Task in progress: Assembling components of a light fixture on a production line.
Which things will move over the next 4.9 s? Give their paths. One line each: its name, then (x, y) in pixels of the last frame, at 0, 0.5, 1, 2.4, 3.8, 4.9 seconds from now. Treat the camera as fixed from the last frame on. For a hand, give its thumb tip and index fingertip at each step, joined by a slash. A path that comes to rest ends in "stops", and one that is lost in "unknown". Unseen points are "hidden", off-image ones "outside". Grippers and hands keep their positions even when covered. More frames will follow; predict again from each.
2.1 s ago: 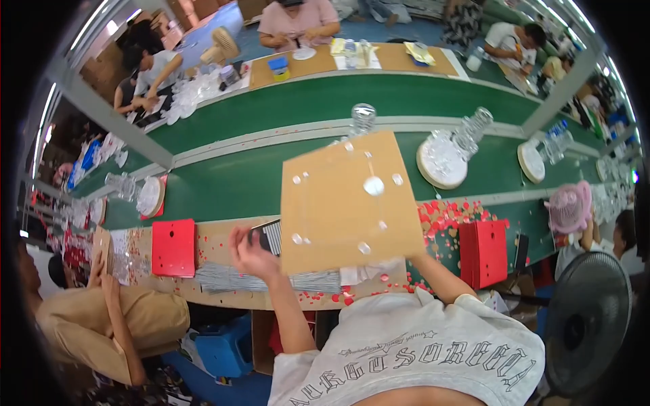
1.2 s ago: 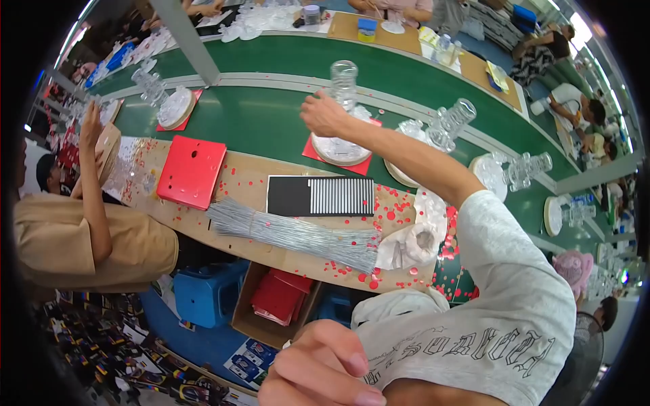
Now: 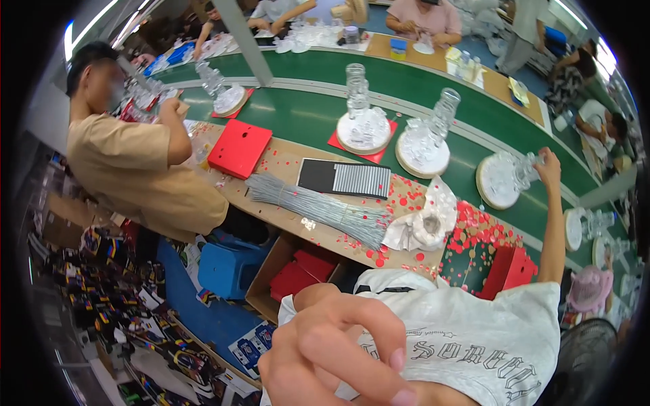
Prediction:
clear crystal lamp with round white base: (426, 142) (426, 142) (426, 142) (465, 247) (445, 223) (441, 205)
left hand: outside (384, 187)/(389, 175) (416, 147)/(409, 130) (405, 214)/(414, 211) (439, 251)/(452, 223) (421, 248)/(416, 253)
right hand: (536, 165)/(541, 152) (542, 146)/(544, 128) (530, 148)/(531, 139) (518, 241)/(517, 227) (497, 230)/(498, 225) (420, 267)/(428, 265)

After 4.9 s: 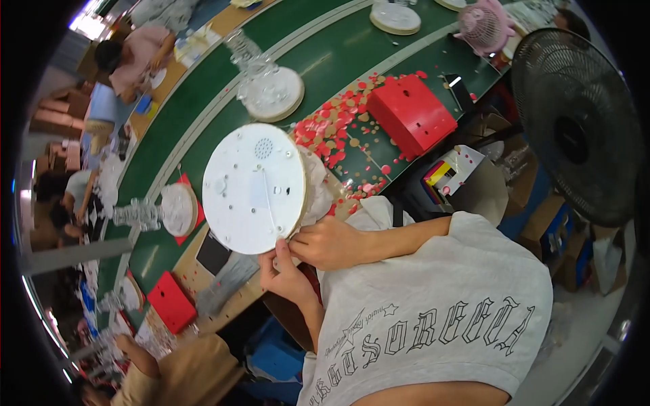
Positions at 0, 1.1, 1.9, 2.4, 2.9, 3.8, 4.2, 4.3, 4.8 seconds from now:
clear crystal lamp with round white base: (255, 189) (258, 176) (309, 203) hidden hidden hidden hidden hidden hidden
red and brown perforated card: hidden (412, 64) (264, 167) (266, 172) (272, 180) (276, 191) (281, 185) stops
left hand: (281, 240)/(286, 246) (263, 232)/(275, 241) (248, 248)/(278, 232) (257, 236)/(274, 234) (247, 225)/(227, 218) (242, 215)/(217, 194) (239, 198)/(227, 186) (238, 198)/(225, 188) (264, 226)/(233, 199)
right hand: (300, 252)/(301, 244) (434, 78)/(438, 78) (296, 120)/(291, 108) (300, 132)/(291, 111) (310, 145)/(293, 113) (275, 163)/(260, 133) (284, 157)/(277, 135) (288, 155)/(278, 135) (291, 143)/(293, 137)

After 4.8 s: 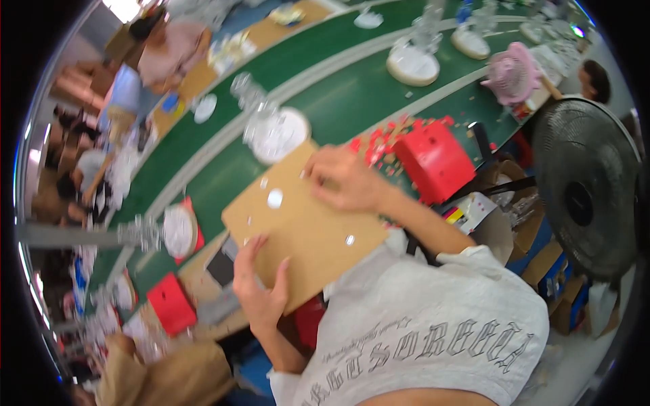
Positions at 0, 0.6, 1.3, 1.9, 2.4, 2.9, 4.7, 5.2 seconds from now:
red and brown perforated card: (303, 225) (292, 217) (291, 219) (287, 223) (288, 222) (294, 213) (300, 203) (300, 205)
left hand: (281, 264)/(256, 237) (310, 276)/(269, 235) (270, 274)/(243, 260) (274, 277)/(248, 261) (287, 279)/(275, 262) (299, 269)/(284, 253) (339, 245)/(313, 219) (338, 241)/(316, 221)
right hand: (316, 188)/(319, 182) (356, 233)/(325, 209) (349, 227)/(323, 207) (349, 231)/(324, 209) (350, 225)/(326, 205) (369, 203)/(349, 191) unknown

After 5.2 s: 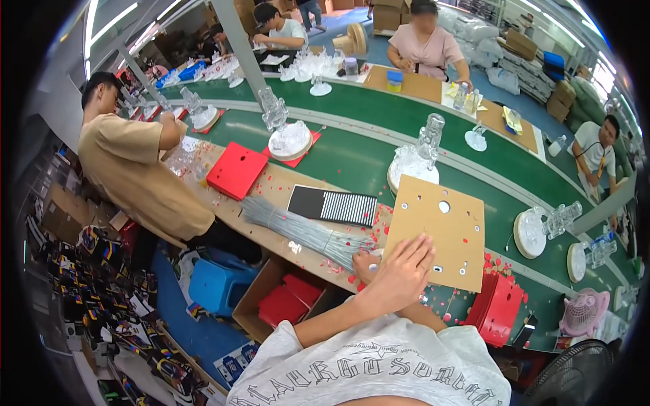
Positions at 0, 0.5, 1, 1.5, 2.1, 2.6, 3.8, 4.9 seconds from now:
left hand: (428, 275)/(431, 250) (425, 270)/(439, 254) (425, 269)/(442, 255) (425, 267)/(442, 253) (428, 265)/(444, 251) (432, 268)/(448, 253) (428, 284)/(454, 260) (419, 284)/(457, 265)

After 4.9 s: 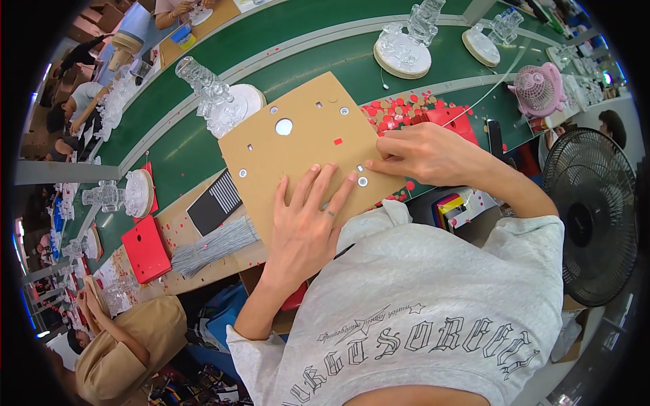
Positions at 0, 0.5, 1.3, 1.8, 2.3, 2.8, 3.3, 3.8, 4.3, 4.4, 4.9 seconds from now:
red and brown perforated card: (308, 160) (307, 158) (315, 152) (320, 149) (320, 152) (314, 150) (317, 152) stops
thin silver twist tie: (466, 110) (457, 108) (453, 109) (458, 103) (466, 124) (407, 133) (410, 138) (417, 142) (415, 140) (412, 140) (409, 144)
left hand: (335, 223)/(353, 176) (331, 221)/(352, 176) (330, 224)/(337, 168) (348, 169)/(343, 160) (332, 173)/(334, 164) (281, 203)/(275, 208) (272, 199)/(241, 169) (292, 207)/(247, 168) (297, 208)/(248, 168) (299, 209)/(250, 168) (303, 211)/(261, 165)
right hand: (396, 168)/(370, 160) (391, 171)/(372, 160) (389, 165)/(383, 158) (375, 173)/(373, 164) (373, 203)/(375, 161) (385, 188)/(374, 152) (316, 191)/(305, 188) (329, 193)/(308, 192) (348, 200)/(313, 192) (344, 202)/(313, 195) (344, 198)/(321, 193)

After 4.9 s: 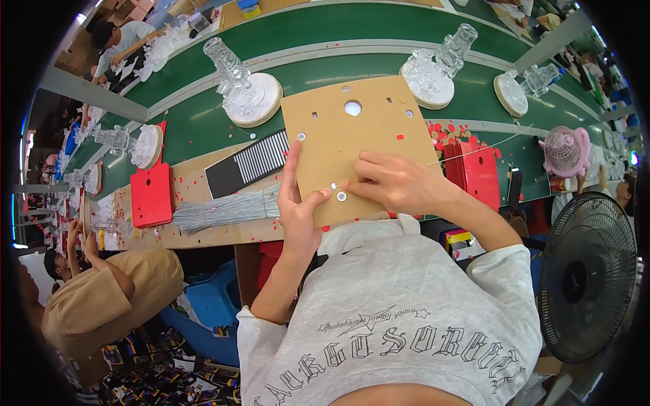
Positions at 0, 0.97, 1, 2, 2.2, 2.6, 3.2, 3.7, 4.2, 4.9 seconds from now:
red and brown perforated card: (359, 149) (363, 154) (364, 154) (368, 153) (364, 150) (371, 155) (367, 159) (370, 169) (370, 174) (370, 176)
thin silver twist tie: (442, 161) (435, 165) (436, 167) (431, 165) (431, 147) (453, 107) (448, 155) (456, 164) (468, 176) (471, 181)
left hand: (328, 195)/(300, 142) (330, 198)/(325, 176) (329, 199)/(326, 182) (328, 164)/(317, 137) (320, 161)/(312, 130) (390, 178)/(403, 138) (386, 173)/(386, 121) (393, 186)/(387, 129) (392, 203)/(394, 134) (395, 203)/(393, 137)
right hand: (369, 194)/(351, 183) (365, 199)/(361, 183) (365, 204)/(363, 184) (402, 194)/(404, 176) (472, 137)/(468, 131) (487, 45)/(477, 32) (409, 125)/(399, 121) (415, 121)/(399, 118) (425, 135)/(403, 128) (428, 139)/(414, 135)

